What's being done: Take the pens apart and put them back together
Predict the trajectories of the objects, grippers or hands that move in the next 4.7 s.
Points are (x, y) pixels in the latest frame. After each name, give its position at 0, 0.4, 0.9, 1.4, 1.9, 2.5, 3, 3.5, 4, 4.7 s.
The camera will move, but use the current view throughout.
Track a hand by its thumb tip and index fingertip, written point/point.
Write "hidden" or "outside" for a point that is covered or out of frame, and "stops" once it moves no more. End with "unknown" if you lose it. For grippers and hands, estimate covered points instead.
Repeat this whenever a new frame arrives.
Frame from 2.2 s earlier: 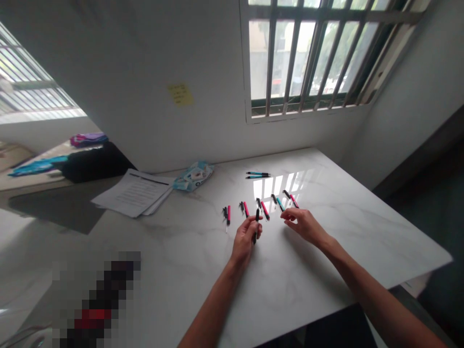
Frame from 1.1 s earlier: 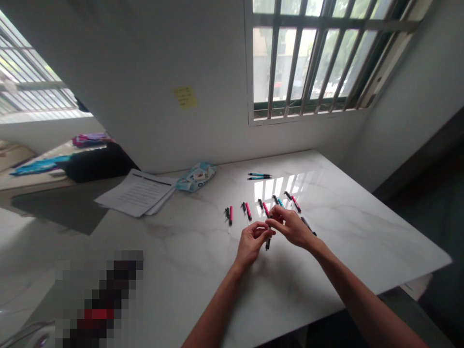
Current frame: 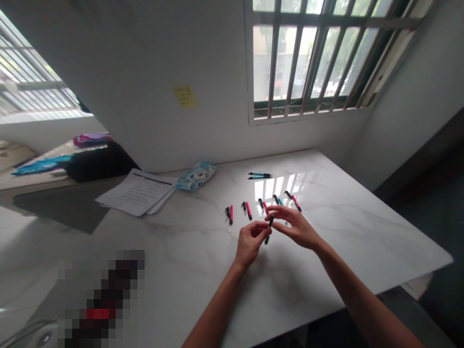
grey pen barrel: (268, 236) (267, 236) (268, 237) (268, 236) (268, 236) (269, 236) (270, 236) (258, 230) stops
black grip section of grey pen: hidden hidden hidden hidden (290, 195) (289, 223) stops
thin ink refill of grey pen: hidden hidden hidden hidden hidden hidden hidden (281, 224) (274, 234) (296, 232)
right hand: (270, 226)/(265, 210) (270, 224)/(266, 210) (270, 223)/(267, 210) (269, 221)/(266, 209) (289, 201)/(289, 191) (291, 225)/(284, 216) (277, 223)/(275, 222) (282, 219)/(280, 217) (275, 238)/(270, 234) (297, 228)/(294, 227)

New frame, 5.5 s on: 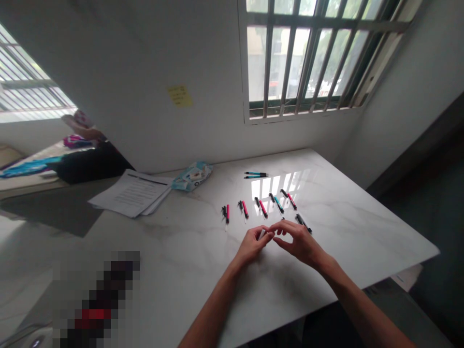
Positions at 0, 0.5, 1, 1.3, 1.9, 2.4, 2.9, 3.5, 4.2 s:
grey pen barrel: (262, 234) (257, 239) (268, 238) (269, 236) (284, 231) (303, 224) (298, 227) (296, 226) (293, 228)
left hand: (276, 232)/(275, 236) (262, 224)/(267, 221) (265, 224)/(260, 223) (264, 224)/(260, 223) (280, 240)/(276, 236) (280, 241)/(280, 241) (284, 237)/(290, 234) (285, 234)/(286, 220) (289, 234)/(289, 221)
right hand: (276, 237)/(269, 232) (286, 227)/(279, 223) (270, 246)/(273, 244) (271, 244)/(271, 238) (291, 224)/(290, 221) (305, 228)/(302, 225) (303, 232)/(299, 229) (299, 230)/(296, 227) (295, 230)/(291, 228)

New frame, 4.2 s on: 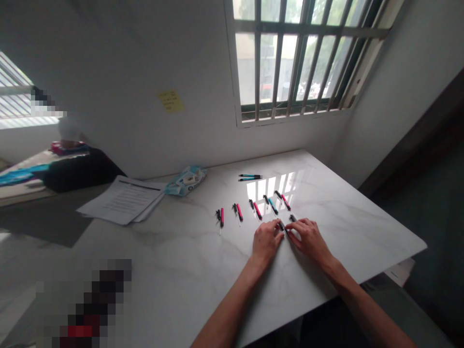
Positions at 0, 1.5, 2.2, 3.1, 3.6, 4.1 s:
blue pen: (249, 179) (250, 181) (246, 222) (247, 221) (241, 224) (244, 222)
left hand: (283, 236)/(283, 223) (237, 221)/(236, 218) (249, 225)/(249, 222) (247, 221)/(252, 229) (241, 216)/(248, 220) (250, 222)/(247, 217)
right hand: (289, 232)/(285, 230) (260, 179)/(257, 180) (251, 209)/(256, 212) (254, 210)/(253, 212) (260, 219)/(254, 219) (256, 231)/(257, 224)

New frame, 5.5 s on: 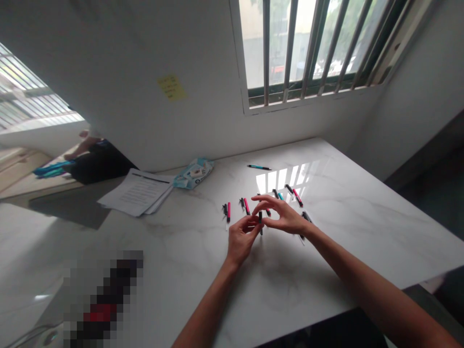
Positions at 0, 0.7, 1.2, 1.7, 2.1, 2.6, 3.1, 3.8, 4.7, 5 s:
blue pen: (261, 226) (259, 226) (259, 229) (256, 225) (254, 225) (256, 226) (243, 225) (254, 227) (258, 229) (260, 229)
black grip section of blue pen: hidden hidden (258, 208) (274, 214) (271, 227) hidden hidden (270, 229) stops
thin ink refill of blue pen: hidden hidden hidden hidden hidden (256, 213) (260, 218) (279, 235) stops
left hand: (264, 223)/(261, 219) (263, 223)/(260, 219) (263, 225)/(262, 221) (259, 222)/(257, 218) (258, 221)/(255, 218) (261, 223)/(260, 219) (256, 220)/(256, 219) (264, 228)/(263, 228) (265, 231)/(266, 227) (267, 231)/(266, 230)
right hand: (261, 222)/(251, 200) (260, 221)/(251, 204) (259, 215)/(254, 199) (274, 219)/(270, 210) (273, 231)/(269, 220) (257, 221)/(258, 216) (262, 221)/(260, 219) (279, 230)/(276, 231) stops

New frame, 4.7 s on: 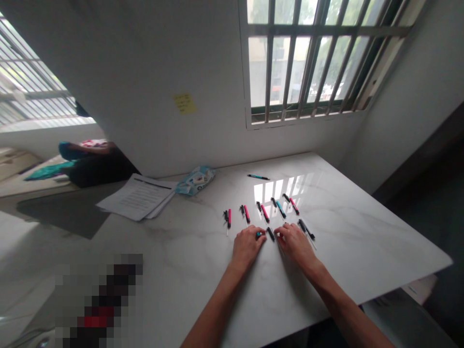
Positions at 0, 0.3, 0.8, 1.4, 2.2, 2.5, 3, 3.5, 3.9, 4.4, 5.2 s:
blue pen: (258, 235) (260, 235) (261, 234) (265, 235) (282, 228) (287, 224) (285, 235) (282, 237) (279, 238) (276, 243) (276, 243)
left hand: (264, 237)/(265, 233) (266, 236)/(266, 236) (267, 233)/(266, 234) (255, 217)/(263, 221) (280, 239)/(276, 234) (272, 234)/(272, 236) (270, 243)/(274, 243) (269, 245)/(273, 242) (270, 245)/(274, 245) (265, 236)/(266, 235) (238, 221)/(241, 218)
right hand: (280, 235)/(274, 234) (279, 235)/(273, 234) (279, 236)/(272, 234) (265, 242)/(269, 241) (286, 217)/(285, 216) (290, 230)/(289, 229) (288, 251)/(283, 252) (285, 247)/(279, 246) (283, 247)/(276, 244) (283, 233)/(278, 229) (263, 178)/(265, 182)

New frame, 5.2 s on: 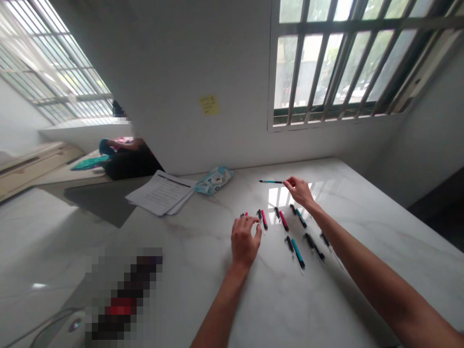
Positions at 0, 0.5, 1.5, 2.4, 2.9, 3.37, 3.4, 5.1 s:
blue pen: (273, 182) (268, 226) (250, 222) (275, 237) (276, 238) (277, 239) (277, 239) (258, 232)
left hand: (257, 225)/(260, 223) (268, 227)/(270, 224) (253, 221)/(252, 217) (277, 237)/(274, 232) (278, 238)/(274, 234) (277, 238)/(274, 234) (278, 238)/(274, 234) (262, 225)/(256, 222)
right hand: (284, 181)/(285, 185) (274, 219)/(275, 226) (264, 240)/(265, 234) (271, 232)/(266, 217) (273, 236)/(268, 216) (273, 236)/(268, 219) (273, 236)/(268, 219) (266, 247)/(266, 238)

